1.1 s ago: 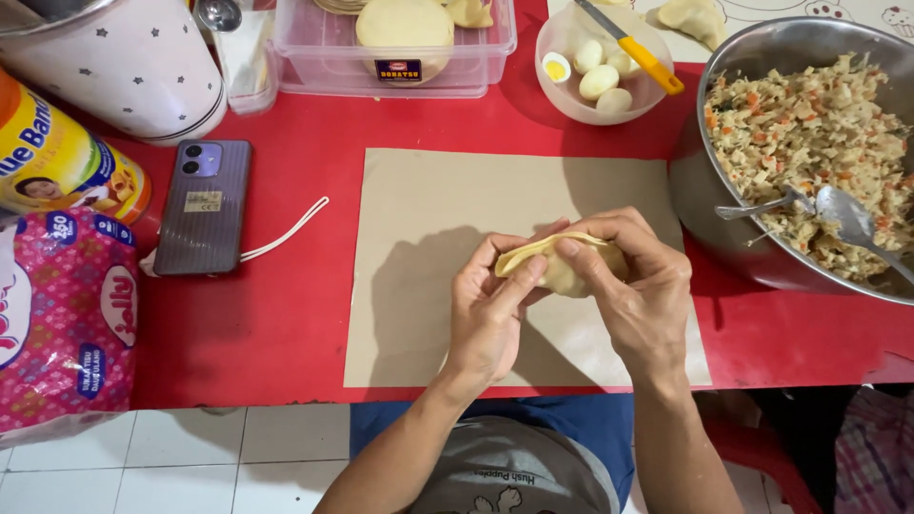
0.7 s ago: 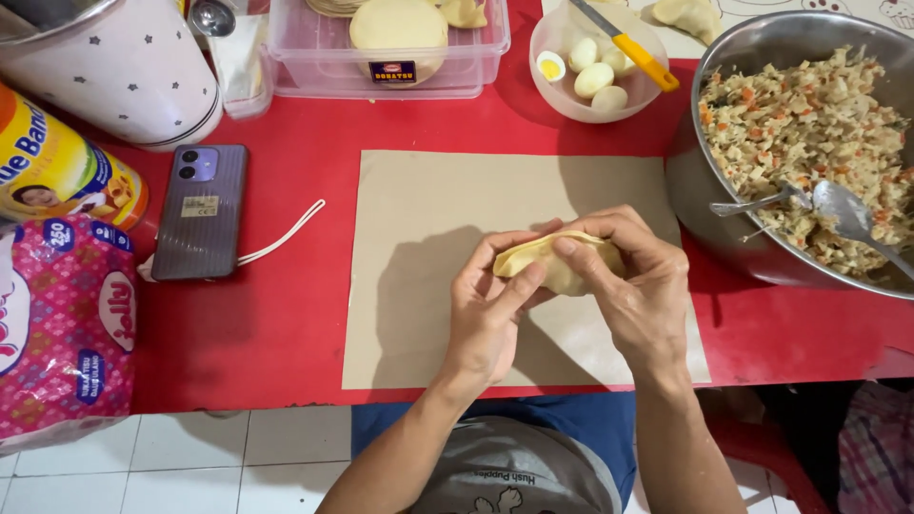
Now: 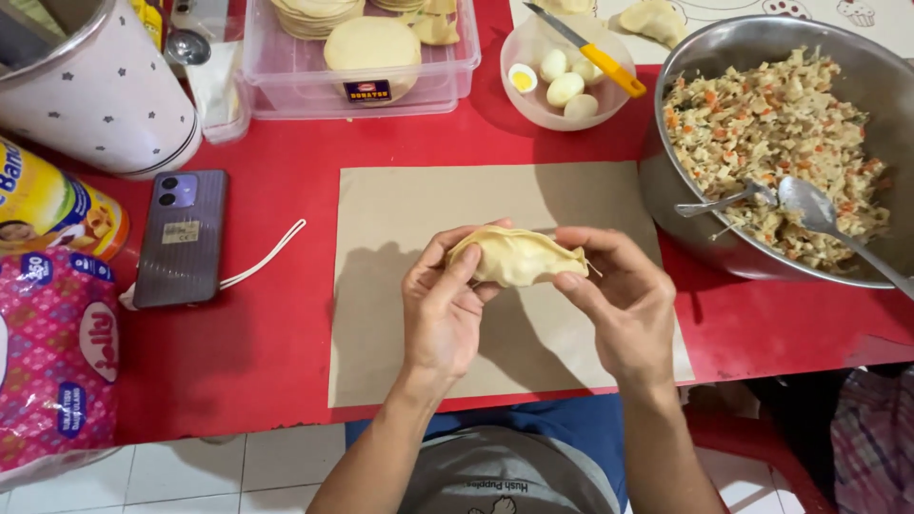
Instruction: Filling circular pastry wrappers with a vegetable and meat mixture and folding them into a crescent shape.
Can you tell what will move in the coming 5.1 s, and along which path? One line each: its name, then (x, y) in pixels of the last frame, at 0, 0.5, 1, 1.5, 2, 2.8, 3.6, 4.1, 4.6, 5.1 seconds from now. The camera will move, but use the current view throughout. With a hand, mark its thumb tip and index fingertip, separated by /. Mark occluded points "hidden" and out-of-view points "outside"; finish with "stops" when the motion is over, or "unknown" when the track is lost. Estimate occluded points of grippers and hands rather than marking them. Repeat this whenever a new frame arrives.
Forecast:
left hand: (475, 248)/(481, 228) (493, 254)/(481, 234) (501, 253)/(489, 230) (501, 258)/(490, 231) (496, 254)/(492, 241) (503, 262)/(482, 221) (513, 253)/(506, 237) (513, 251)/(506, 235) (504, 253)/(502, 241) (510, 252)/(510, 235)
right hand: (553, 274)/(567, 228) (555, 261)/(566, 240) (554, 256)/(562, 226) (526, 267)/(537, 229) (522, 263)/(527, 241) (537, 241)/(535, 232) (529, 241)/(536, 235) (523, 241)/(530, 237) (510, 252)/(514, 235) (547, 240)/(535, 225)

